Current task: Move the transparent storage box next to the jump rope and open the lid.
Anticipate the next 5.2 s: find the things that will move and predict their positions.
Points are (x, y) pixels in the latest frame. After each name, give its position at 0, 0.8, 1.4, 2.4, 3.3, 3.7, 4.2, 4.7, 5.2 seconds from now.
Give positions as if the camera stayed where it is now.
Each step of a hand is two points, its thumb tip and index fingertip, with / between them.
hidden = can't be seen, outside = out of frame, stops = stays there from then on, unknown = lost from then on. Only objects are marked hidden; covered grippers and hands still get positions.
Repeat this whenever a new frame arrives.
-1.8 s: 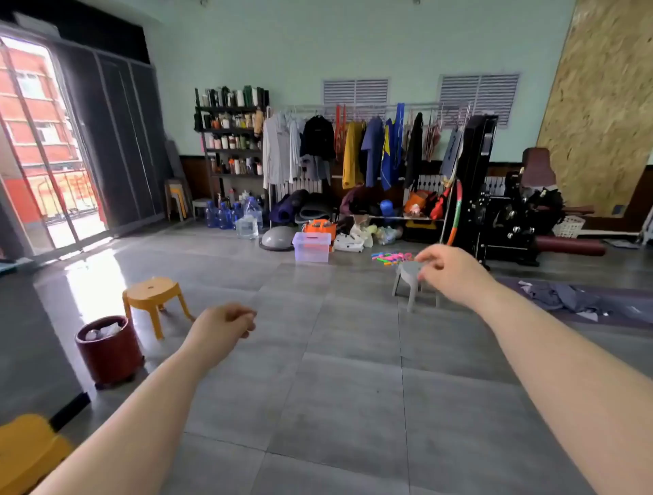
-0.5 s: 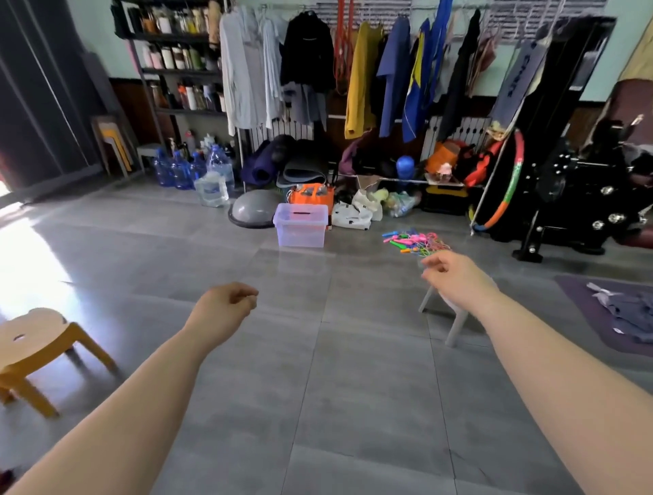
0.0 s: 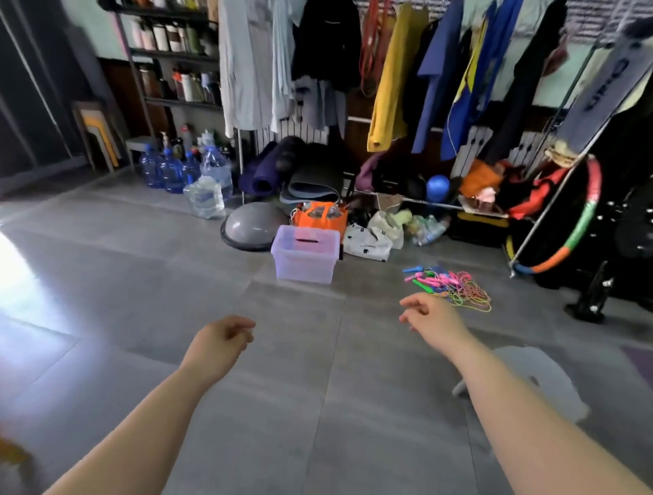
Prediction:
transparent purple storage box: (305, 259) (305, 259) (305, 259) (315, 248) (432, 216) (466, 219) (482, 224) (528, 279) (544, 299)
transparent box lid with black handle: (306, 242) (306, 242) (306, 242) (319, 234) (436, 200) (472, 204) (488, 211) (532, 266) (549, 287)
left hand: (241, 330)/(255, 323) (300, 212)/(291, 206) (287, 232)/(281, 232) (290, 236)/(287, 239) (397, 195)/(391, 199) (435, 198)/(428, 202) (452, 212)/(451, 215) (492, 265)/(488, 268) (511, 285)/(505, 287)
right hand: (407, 310)/(396, 303) (364, 205)/(363, 203) (336, 238)/(338, 238) (350, 240)/(350, 238) (473, 211)/(474, 214) (508, 216)/(510, 221) (522, 222)/(522, 221) (568, 281)/(571, 282) (584, 298)/(587, 308)

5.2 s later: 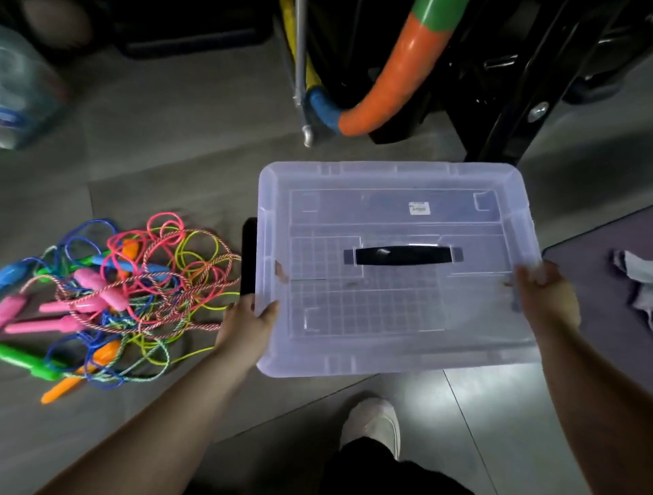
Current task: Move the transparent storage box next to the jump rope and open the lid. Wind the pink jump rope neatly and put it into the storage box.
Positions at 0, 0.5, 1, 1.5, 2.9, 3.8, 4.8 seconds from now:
transparent purple storage box: (393, 274) (392, 276) (382, 303) (389, 304) (398, 291) (400, 237) (400, 237)
transparent box lid with black handle: (400, 259) (403, 269) (394, 299) (401, 304) (360, 184) (361, 177) (236, 406)
left hand: (271, 296)/(262, 294) (271, 309)/(259, 300) (267, 365)/(248, 339) (235, 361)/(267, 371) (283, 317)/(269, 327) (284, 294)/(262, 290) outside
right hand: (519, 264)/(518, 274) (404, 297)/(407, 254) (427, 453)/(401, 399) (448, 453)/(438, 415) (354, 186)/(341, 149) (352, 194)/(346, 138) (8, 410)/(17, 388)

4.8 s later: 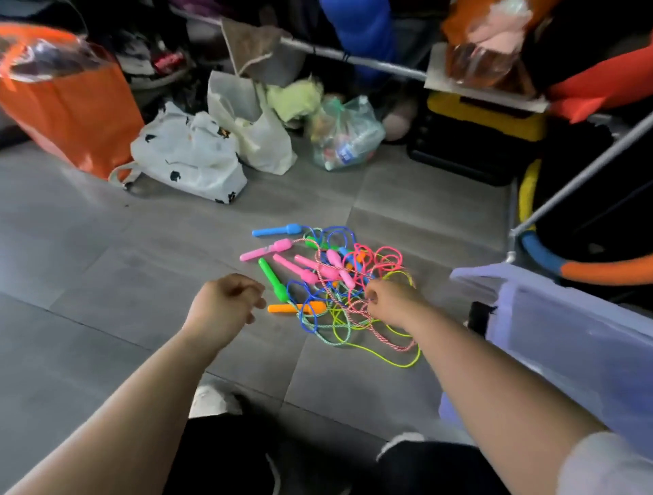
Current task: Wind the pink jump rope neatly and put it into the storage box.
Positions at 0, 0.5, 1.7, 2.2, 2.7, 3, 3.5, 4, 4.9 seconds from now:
pink jump rope with striped cord: (345, 278) (345, 278) (346, 268) (342, 290) (362, 366) (342, 357) (329, 334) (334, 324) (343, 321)
left hand: (255, 286)/(267, 293) (249, 293)/(260, 282) (250, 292)/(260, 291) (342, 346)/(306, 263) (384, 460)/(370, 449) (397, 370)/(384, 396) (363, 332)/(366, 349) (349, 288)/(352, 309) (367, 316)/(380, 329)
right hand: (369, 301)/(363, 294) (329, 285)/(341, 259) (352, 224)/(348, 223) (401, 216)/(380, 224) (532, 184)/(523, 205) (513, 215)/(494, 223) (462, 285)/(456, 280) (329, 390)/(334, 397) (360, 299)/(338, 318)

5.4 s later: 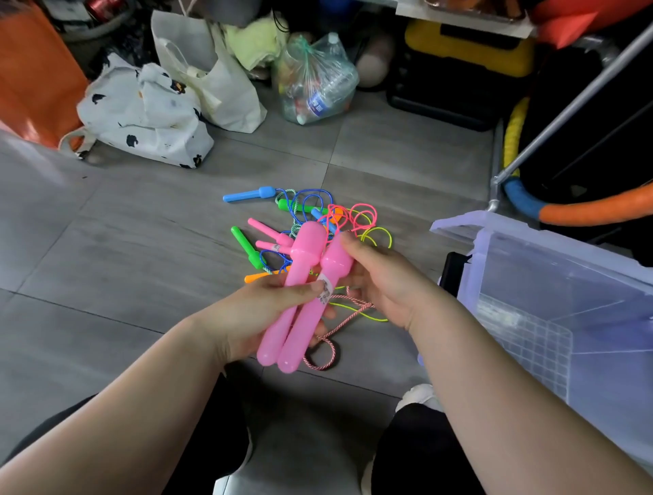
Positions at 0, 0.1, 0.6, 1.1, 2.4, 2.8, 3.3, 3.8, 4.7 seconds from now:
pink jump rope with striped cord: (308, 286) (304, 281) (308, 277) (300, 306) (282, 260) (289, 293) (310, 310) (323, 368) (300, 266)
left hand: (330, 287)/(334, 293) (324, 282)/(327, 293) (323, 293)/(326, 298) (289, 322)/(285, 326) (285, 277)/(278, 279) (285, 316)/(279, 308) (308, 335)/(301, 327) (319, 392)/(317, 393) (313, 282)/(311, 290)
right hand: (332, 235)/(326, 252) (335, 228)/(328, 255) (321, 275)/(319, 279) (309, 313)/(312, 304) (302, 299)/(297, 303) (299, 294)/(292, 289) (330, 237)/(318, 246) (293, 268)/(312, 300) (289, 250)/(292, 278)

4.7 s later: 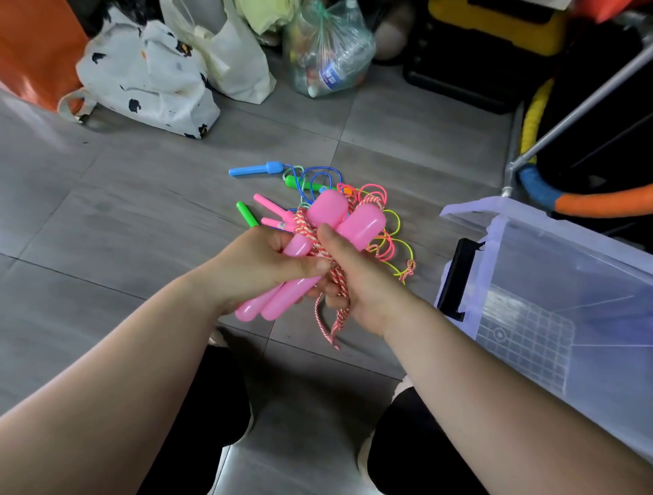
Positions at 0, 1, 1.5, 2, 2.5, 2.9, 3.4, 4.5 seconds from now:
pink jump rope with striped cord: (316, 245) (324, 198) (286, 229) (322, 346) (295, 211) (291, 281) (330, 348) (306, 344)
left hand: (329, 262)/(327, 271) (314, 230)/(324, 245) (272, 250)/(263, 261) (282, 367)/(279, 361) (292, 243)/(281, 250) (268, 300)/(254, 304) (291, 373)/(288, 375) (276, 367)/(271, 360)
right hand: (305, 228)/(306, 257) (335, 215)/(334, 261) (317, 261)/(312, 259) (309, 283)/(314, 287) (314, 264)/(311, 287) (317, 272)/(314, 270) (313, 267)/(313, 264) (300, 293)/(297, 283)

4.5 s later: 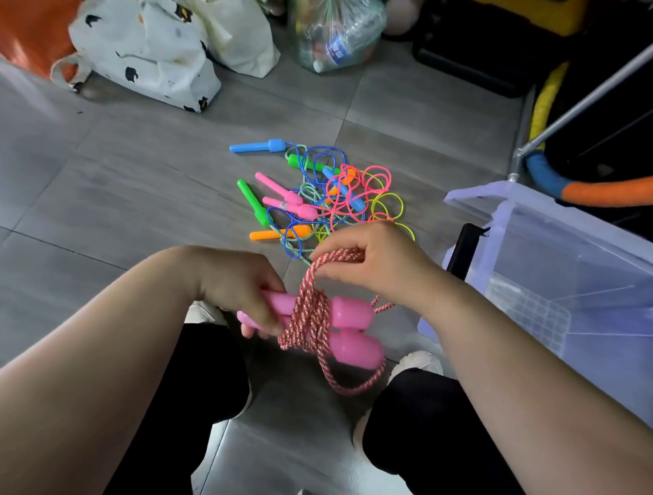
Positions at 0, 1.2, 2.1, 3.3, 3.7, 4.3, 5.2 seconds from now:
pink jump rope with striped cord: (311, 322) (294, 270) (340, 312) (301, 266) (331, 301) (335, 246) (297, 195)
left hand: (281, 343)/(275, 336) (268, 285)/(263, 283) (313, 322)/(327, 301) (281, 281)/(293, 244) (296, 322)/(312, 286) (307, 289)/(327, 252) (288, 225)/(285, 185)
right hand: (307, 270)/(303, 259) (316, 256)/(312, 251) (349, 221)/(355, 222) (304, 261)/(299, 257) (321, 247)/(320, 237) (370, 230)/(362, 250) (318, 257)/(312, 239)

